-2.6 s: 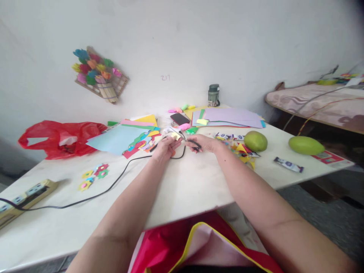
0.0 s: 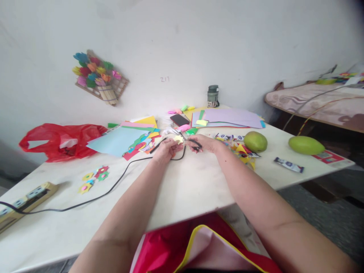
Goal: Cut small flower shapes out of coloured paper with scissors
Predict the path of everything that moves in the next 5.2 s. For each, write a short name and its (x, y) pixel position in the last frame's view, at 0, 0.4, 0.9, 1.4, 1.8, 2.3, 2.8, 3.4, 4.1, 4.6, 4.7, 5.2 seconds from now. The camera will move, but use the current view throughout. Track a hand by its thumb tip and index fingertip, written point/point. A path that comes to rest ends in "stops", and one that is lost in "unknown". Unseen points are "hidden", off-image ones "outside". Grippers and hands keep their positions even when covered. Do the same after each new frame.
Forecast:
black-handled scissors: (190, 143) (190, 143) (190, 143) (189, 143) (189, 143) (188, 143) (188, 143) (188, 142) (188, 143) (188, 143) (189, 143) (190, 134)
small pale yellow paper piece: (179, 139) (180, 139) (180, 140) (180, 141) (180, 141) (181, 140) (181, 140) (180, 139) (180, 139) (179, 140) (180, 140) (185, 145)
left hand: (178, 142)/(175, 142) (179, 142)/(178, 142) (181, 142)/(179, 142) (181, 141)/(177, 141) (179, 139)/(177, 141) (180, 139)/(178, 140) (180, 138)/(177, 140) (179, 138)/(177, 140) (179, 138)/(177, 140) (179, 138)/(177, 139) (180, 139)/(178, 140) (187, 144)/(186, 141)
right hand: (184, 144)/(190, 146) (183, 143)/(190, 147) (183, 144)/(191, 147) (183, 144)/(190, 148) (183, 143)/(189, 148) (182, 142)/(188, 147) (182, 141)/(188, 146) (182, 142)/(187, 146) (183, 143)/(188, 146) (183, 145)/(190, 147) (184, 146)/(189, 146) (187, 144)/(187, 137)

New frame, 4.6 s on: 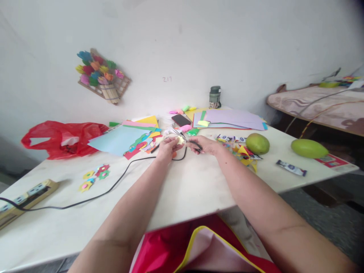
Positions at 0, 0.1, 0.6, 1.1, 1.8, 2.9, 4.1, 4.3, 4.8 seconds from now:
black-handled scissors: (190, 143) (190, 143) (191, 135) (193, 134) (194, 142) stops
small pale yellow paper piece: (181, 140) (181, 140) (187, 145) (183, 139) (181, 141) stops
left hand: (181, 139)/(178, 140) (181, 139)/(179, 140) (188, 144)/(187, 141) (185, 143)/(179, 144) (184, 142)/(178, 145) (182, 144)/(177, 145) (183, 141)/(179, 144) (183, 142)/(178, 144) (183, 143)/(181, 144)
right hand: (184, 145)/(191, 147) (185, 147)/(190, 147) (188, 145)/(189, 137) (188, 141)/(191, 137) (190, 143)/(196, 147) (189, 148)/(194, 150) stops

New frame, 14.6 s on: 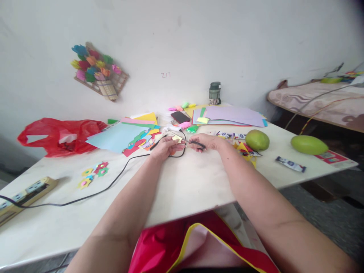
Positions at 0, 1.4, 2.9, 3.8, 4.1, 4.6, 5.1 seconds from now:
black-handled scissors: (192, 143) (189, 143) (191, 141) (191, 141) (191, 141) (192, 142) (193, 132)
left hand: (179, 141)/(181, 141) (180, 142)/(179, 142) (180, 140)/(174, 141) (179, 139)/(173, 141) (179, 140)/(174, 141) (179, 138)/(177, 139) (186, 141)/(182, 139)
right hand: (190, 148)/(193, 148) (188, 152)/(189, 146) (185, 144)/(190, 147) (185, 145)/(192, 147) (186, 145)/(193, 147) (187, 145)/(194, 148) (188, 140)/(193, 138)

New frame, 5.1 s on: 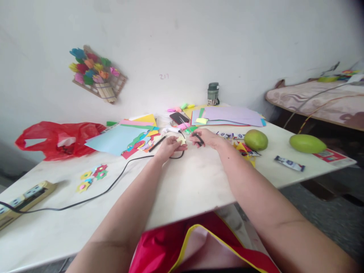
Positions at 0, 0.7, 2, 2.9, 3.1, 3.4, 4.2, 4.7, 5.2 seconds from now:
black-handled scissors: (192, 133) (190, 132) (190, 131) (191, 135) (192, 137) (193, 140) (192, 142) stops
left hand: (185, 141)/(181, 140) (186, 147)/(182, 143) (181, 143)/(180, 143) (181, 141)/(175, 141) (181, 141)/(175, 141) (180, 140)/(174, 142) stops
right hand: (187, 141)/(192, 138) (187, 140)/(186, 134) (186, 141)/(187, 134) (186, 142)/(189, 139) (187, 144)/(192, 144) (189, 146)/(194, 146) (189, 147)/(195, 147) (187, 147)/(192, 148) (183, 147)/(189, 148)

